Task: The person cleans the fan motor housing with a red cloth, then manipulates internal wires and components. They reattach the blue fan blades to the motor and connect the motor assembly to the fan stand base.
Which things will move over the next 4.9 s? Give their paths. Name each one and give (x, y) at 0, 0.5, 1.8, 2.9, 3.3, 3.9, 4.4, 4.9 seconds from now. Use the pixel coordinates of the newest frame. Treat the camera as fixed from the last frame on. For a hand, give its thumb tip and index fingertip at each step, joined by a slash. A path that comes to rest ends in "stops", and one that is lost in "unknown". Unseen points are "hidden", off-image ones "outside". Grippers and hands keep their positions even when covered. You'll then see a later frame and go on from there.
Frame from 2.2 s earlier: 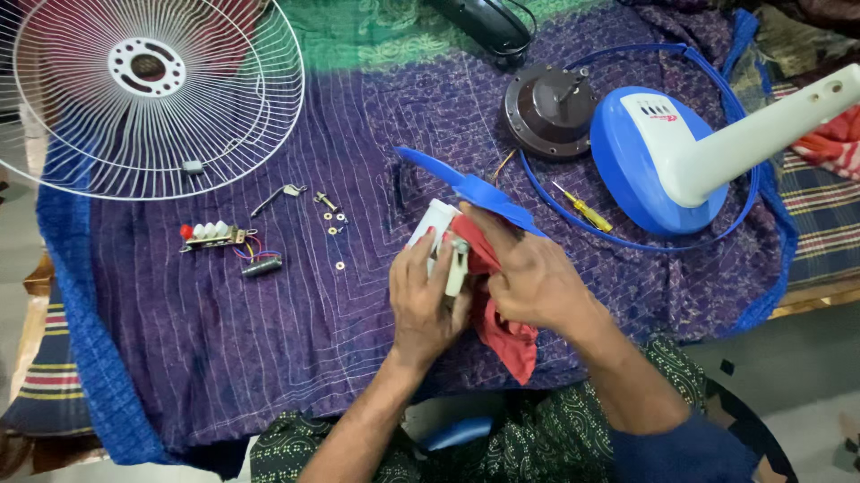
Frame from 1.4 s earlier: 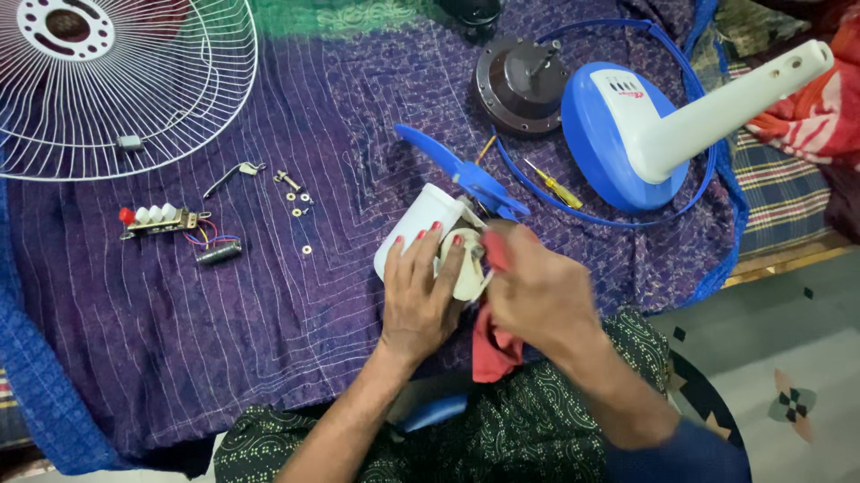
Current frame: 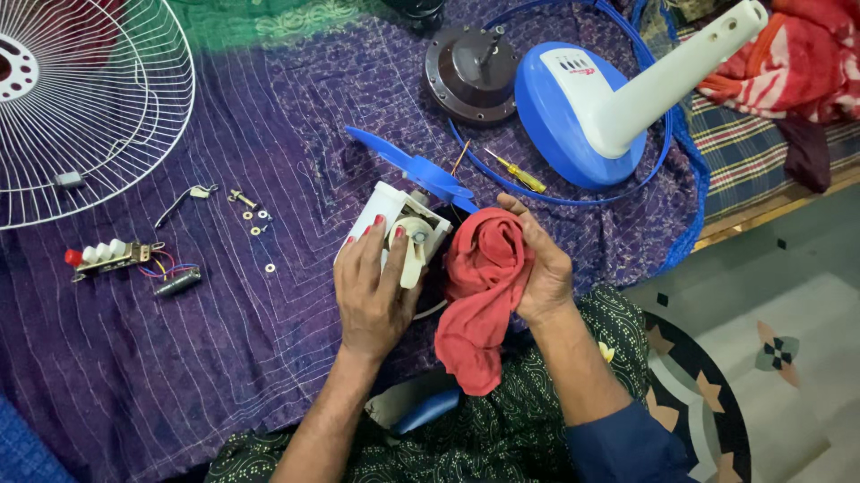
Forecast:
red cleaning cloth: (481, 288) (491, 291) (473, 302) (469, 313) (480, 295) (471, 316) (469, 299) (449, 300)
left hand: (419, 272)/(402, 233) (416, 272)/(400, 233) (443, 287)/(429, 249) (438, 286)/(431, 251) (437, 283)/(430, 250) (433, 280)/(421, 241) (436, 279)/(427, 241) (429, 279)/(396, 232)
right hand: (528, 225)/(504, 199) (510, 229)/(506, 209) (472, 261)/(441, 190) (477, 249)/(466, 216) (517, 263)/(509, 213) (459, 249)/(446, 226) (474, 279)/(473, 253) (473, 303)/(472, 255)

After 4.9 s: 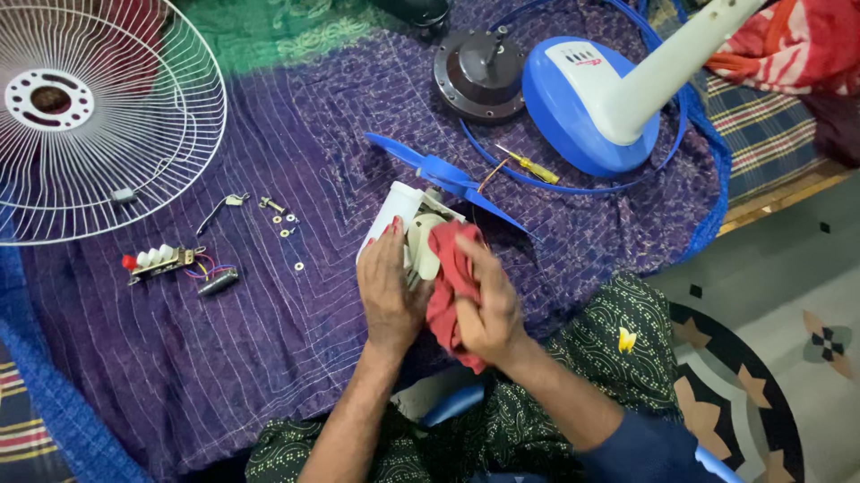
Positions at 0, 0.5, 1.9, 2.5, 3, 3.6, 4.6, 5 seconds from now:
red cleaning cloth: (450, 288) (449, 289) (479, 290) (475, 288) (467, 303) (474, 301) (454, 317) (457, 318)
left hand: (433, 272)/(397, 227) (430, 275)/(403, 233) (424, 282)/(404, 238) (426, 284)/(401, 235) (429, 290)/(400, 270) (413, 272)/(402, 263) (395, 254)/(394, 242) (399, 274)/(393, 249)
right hand: (475, 292)/(468, 244) (472, 275)/(466, 223) (482, 222)/(493, 209) (474, 227)/(492, 197) (449, 286)/(462, 268) (490, 246)/(490, 229) (440, 283)/(441, 270) (449, 282)/(451, 268)

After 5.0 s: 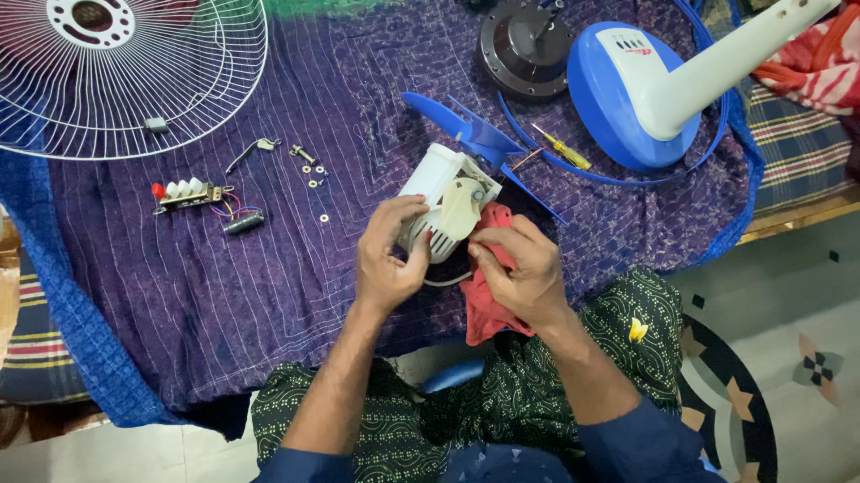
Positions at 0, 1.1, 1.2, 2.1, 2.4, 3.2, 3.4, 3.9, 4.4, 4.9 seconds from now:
red cleaning cloth: (486, 282) (490, 271) (496, 270) (564, 256) (573, 235) (565, 239) stops
white fan motor housing with blue blades: (446, 201) (442, 198) (443, 198) (441, 197) (444, 195) (438, 198) (437, 204) stops
white motor cable with red and yellow wires: (449, 282) (449, 282) (449, 282) (449, 282) (449, 282) (438, 324) (418, 331) (329, 272) (333, 247) (316, 248)
left hand: (424, 236)/(422, 209) (421, 241)/(414, 218) (421, 240)/(413, 219) (393, 225)/(386, 218) (401, 226)/(393, 224) (383, 230)/(377, 221) (358, 245)/(356, 237) (416, 291)/(407, 278) (326, 240)/(330, 235) (286, 242)/(291, 232)
right hand: (474, 250)/(478, 236) (473, 260)/(483, 210) (483, 245)/(492, 204) (575, 204)/(597, 152) (580, 153)/(588, 124) (460, 325)/(451, 314) (438, 337)/(425, 323) (438, 276)/(452, 260) (471, 217)/(479, 183) (456, 285)/(458, 276)

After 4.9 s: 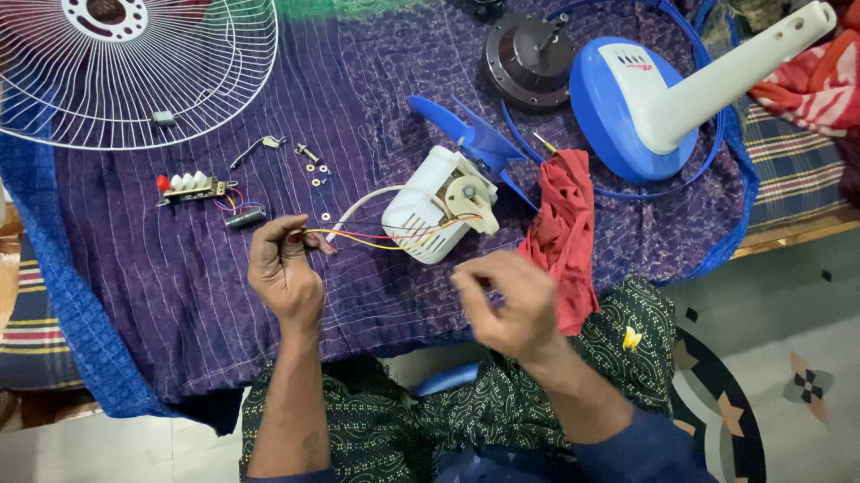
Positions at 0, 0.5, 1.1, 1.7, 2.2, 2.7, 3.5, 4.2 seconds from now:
white fan motor housing with blue blades: (438, 204) (438, 204) (438, 204) (438, 204) (438, 204) (450, 208) (455, 203) (458, 206)
white motor cable with red and yellow wires: (329, 235) (317, 233) (321, 232) (373, 240) (404, 221) (412, 200) (350, 249) (355, 262)
left hand: (297, 230)/(303, 220) (300, 233)/(304, 225) (307, 235)/(309, 225) (361, 234)/(360, 206) (400, 221)/(407, 209) (392, 221)/(413, 185) (423, 220)/(432, 201) (423, 217)/(438, 203)
right hand: (463, 278)/(466, 269) (414, 226)/(405, 209) (395, 222)/(387, 202) (402, 216)/(396, 215) (400, 237)/(395, 232) (472, 233)/(496, 203) (501, 220)/(510, 202) (517, 225)/(518, 206)

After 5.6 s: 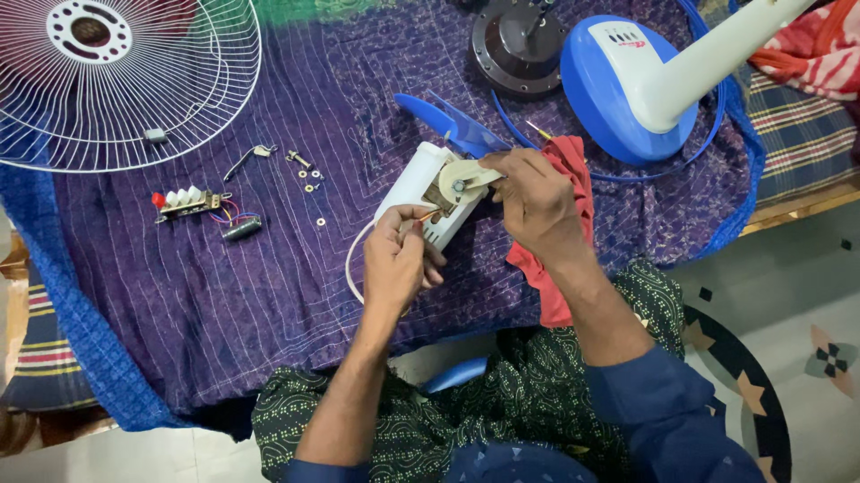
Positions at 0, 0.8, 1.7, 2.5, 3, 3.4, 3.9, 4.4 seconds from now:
white motor cable with red and yellow wires: (349, 266) (362, 275) (427, 247) (423, 293) (429, 311) (418, 322) (362, 299) (378, 292)
left hand: (416, 223)/(427, 212) (410, 227)/(432, 222) (416, 247)/(429, 239) (422, 239)/(426, 234) (426, 236)/(439, 224) (410, 223)/(419, 206) (438, 214)/(442, 203) (459, 218)/(455, 212)
right hand: (506, 172)/(486, 157) (471, 252)/(477, 240) (443, 249)/(448, 245) (434, 249)/(440, 248) (448, 243)/(456, 234) (456, 215)/(478, 194) (478, 220)/(495, 206) (498, 219)/(510, 208)

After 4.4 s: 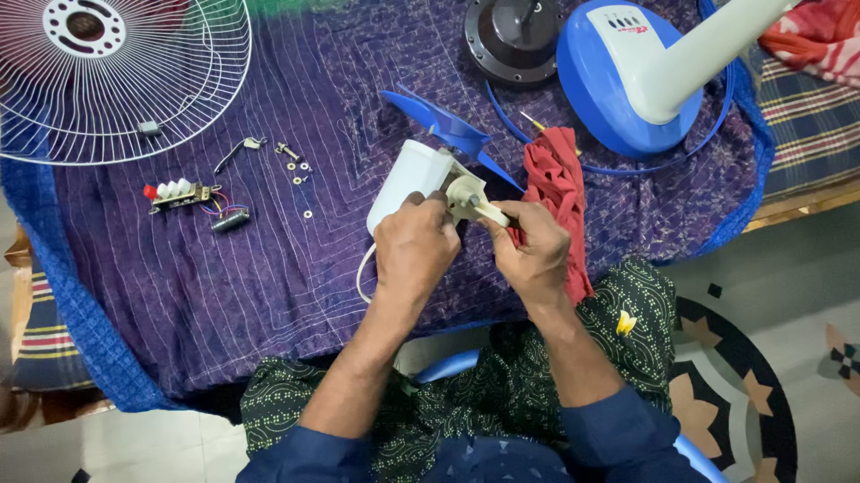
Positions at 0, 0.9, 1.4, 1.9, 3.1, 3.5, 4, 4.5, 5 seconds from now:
white fan motor housing with blue blades: (423, 193) (423, 195) (420, 193) (408, 190) (397, 181) stops
white motor cable with red and yellow wires: (361, 287) (373, 281) (394, 302) (370, 298) (353, 301) (362, 306) (378, 306) (379, 307) (378, 314)
left hand: (445, 215)/(442, 209) (459, 226)/(456, 213) (462, 222)/(457, 213) (433, 216)/(430, 208) (415, 223)/(424, 200) (418, 208)/(415, 203) (420, 210)/(427, 199) stops
right hand: (485, 217)/(497, 206) (507, 225)/(502, 205) (500, 226)/(500, 207) (508, 205)/(501, 186) (467, 194)/(473, 177) stops

